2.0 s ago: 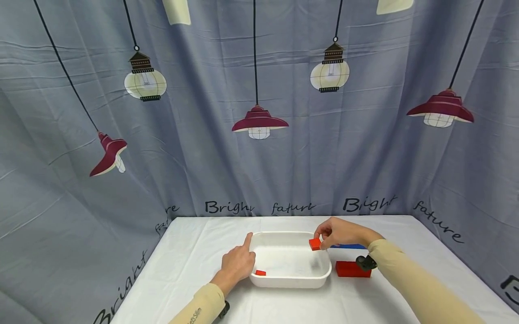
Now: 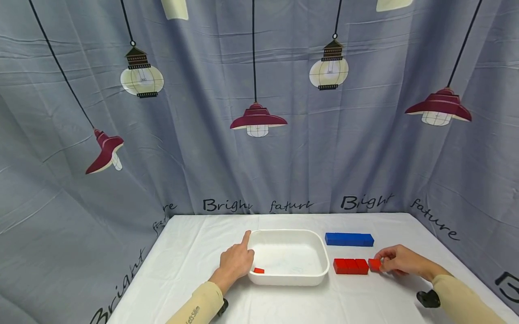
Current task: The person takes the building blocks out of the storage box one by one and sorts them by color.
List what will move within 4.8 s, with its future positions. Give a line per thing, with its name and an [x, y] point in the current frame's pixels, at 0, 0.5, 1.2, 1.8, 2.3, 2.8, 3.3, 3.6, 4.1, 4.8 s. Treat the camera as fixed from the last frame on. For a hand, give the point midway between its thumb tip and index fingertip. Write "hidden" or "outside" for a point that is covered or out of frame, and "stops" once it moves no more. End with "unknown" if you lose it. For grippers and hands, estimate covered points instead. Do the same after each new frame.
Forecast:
right hand: [383, 264] [380, 269] [376, 262] [353, 249] [332, 245] [310, 245] [293, 248] [287, 254] [278, 260] [269, 268]

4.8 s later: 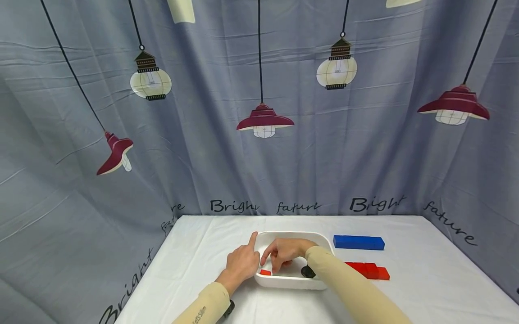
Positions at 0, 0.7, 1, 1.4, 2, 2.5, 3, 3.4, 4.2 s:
small red block: [265, 273] [265, 272] [265, 272] [265, 270] [280, 255] [302, 246] [323, 241] [345, 242] [371, 250]
right hand: [274, 270] [274, 272] [273, 273] [275, 270] [290, 255] [311, 245] [333, 240] [354, 241] [382, 251]

